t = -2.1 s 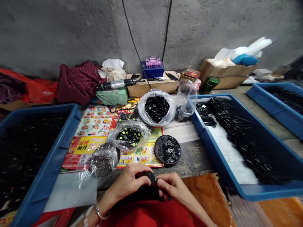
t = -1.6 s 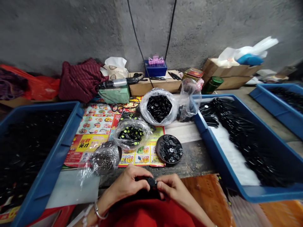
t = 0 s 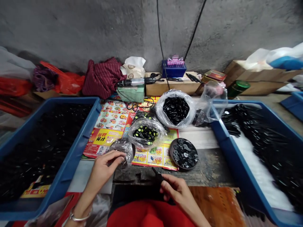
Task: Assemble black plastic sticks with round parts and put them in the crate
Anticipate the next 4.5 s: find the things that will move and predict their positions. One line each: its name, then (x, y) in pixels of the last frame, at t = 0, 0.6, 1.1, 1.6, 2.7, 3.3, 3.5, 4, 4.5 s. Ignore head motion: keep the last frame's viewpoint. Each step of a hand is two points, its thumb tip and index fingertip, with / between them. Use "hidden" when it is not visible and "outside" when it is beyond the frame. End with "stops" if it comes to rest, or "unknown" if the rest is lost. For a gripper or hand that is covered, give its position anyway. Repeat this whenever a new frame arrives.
black plastic stick assembly: (159, 178) (163, 175) (163, 176) (162, 180) (164, 191) (163, 187) (162, 186) (160, 174) (151, 169)
left hand: (124, 158)/(127, 157) (160, 176)/(163, 179) (160, 177)/(163, 180) (162, 182)/(163, 173) (160, 191)/(168, 189) (160, 188)/(165, 187) (161, 189)/(165, 188) (156, 176)/(159, 173) (150, 169)/(151, 171)
right hand: (161, 180)/(156, 183) (164, 180)/(159, 182) (164, 181)/(158, 183) (163, 185)/(159, 193) (167, 194)/(165, 206) (165, 189)/(162, 199) (165, 188)/(164, 201) (162, 177)/(160, 187) (155, 178)/(149, 172)

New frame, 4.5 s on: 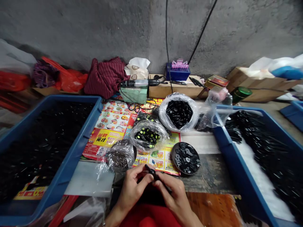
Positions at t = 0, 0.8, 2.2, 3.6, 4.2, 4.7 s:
black plastic stick assembly: (153, 174) (140, 163) (143, 159) (159, 167) (162, 170) (162, 170)
round black knob with green dot: hidden hidden (156, 142) (166, 172) stops
left hand: (153, 174)/(154, 175) (141, 165)/(138, 160) (145, 162)/(142, 156) (158, 171)/(158, 167) (161, 174)/(160, 171) (162, 174)/(161, 172)
right hand: (157, 183)/(151, 177) (150, 137)/(146, 137) (158, 144)/(156, 146) (167, 175)/(163, 166) stops

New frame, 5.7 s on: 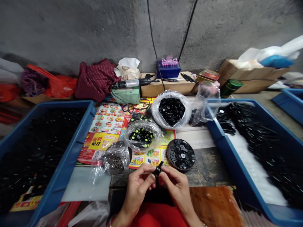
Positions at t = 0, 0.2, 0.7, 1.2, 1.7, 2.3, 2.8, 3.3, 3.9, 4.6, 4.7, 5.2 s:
right hand: (160, 173)/(157, 172) (162, 171)/(160, 186) (161, 171)/(161, 171) (159, 174)/(160, 170) (160, 172)/(158, 173) (159, 176)/(158, 171) (159, 175)/(154, 177) (160, 172)/(159, 172) (161, 172)/(160, 173) (159, 177)/(156, 177) (158, 178)/(157, 178) (159, 176)/(155, 180)

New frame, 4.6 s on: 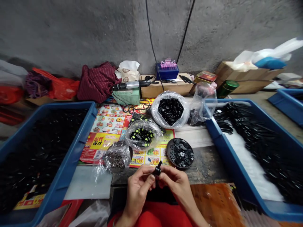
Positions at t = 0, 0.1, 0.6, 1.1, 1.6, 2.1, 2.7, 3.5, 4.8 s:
right hand: (159, 174)/(156, 174) (158, 175)/(157, 175) (159, 172)/(155, 176) (160, 170)/(160, 170) (158, 173)/(157, 175) (158, 175)/(157, 172) (160, 171)/(159, 169) (163, 169)/(161, 166) (162, 176)/(164, 176)

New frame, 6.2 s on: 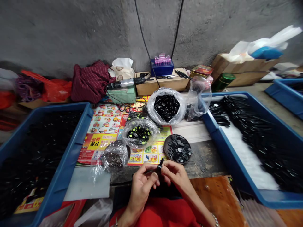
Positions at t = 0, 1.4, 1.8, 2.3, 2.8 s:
black plastic stick assembly: (159, 169) (162, 170) (162, 169) (161, 171) (165, 180)
round black knob with green dot: (160, 170) (165, 168) (164, 167) (163, 169) (165, 174)
left hand: (159, 174)/(158, 170) (155, 176)/(156, 172) (155, 175)/(154, 172) (153, 176)/(152, 175) (162, 190)/(156, 177)
right hand: (161, 167)/(161, 174) (159, 174)/(156, 168) (159, 174)/(156, 169) (158, 177)/(154, 175) (167, 177)/(158, 170)

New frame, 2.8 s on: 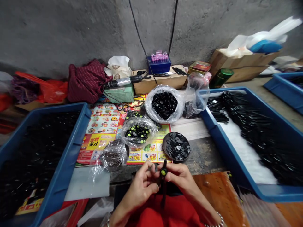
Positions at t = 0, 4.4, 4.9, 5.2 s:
right hand: (165, 176)/(156, 169) (210, 106)/(210, 103) (235, 143)/(228, 143) (189, 188)/(180, 185)

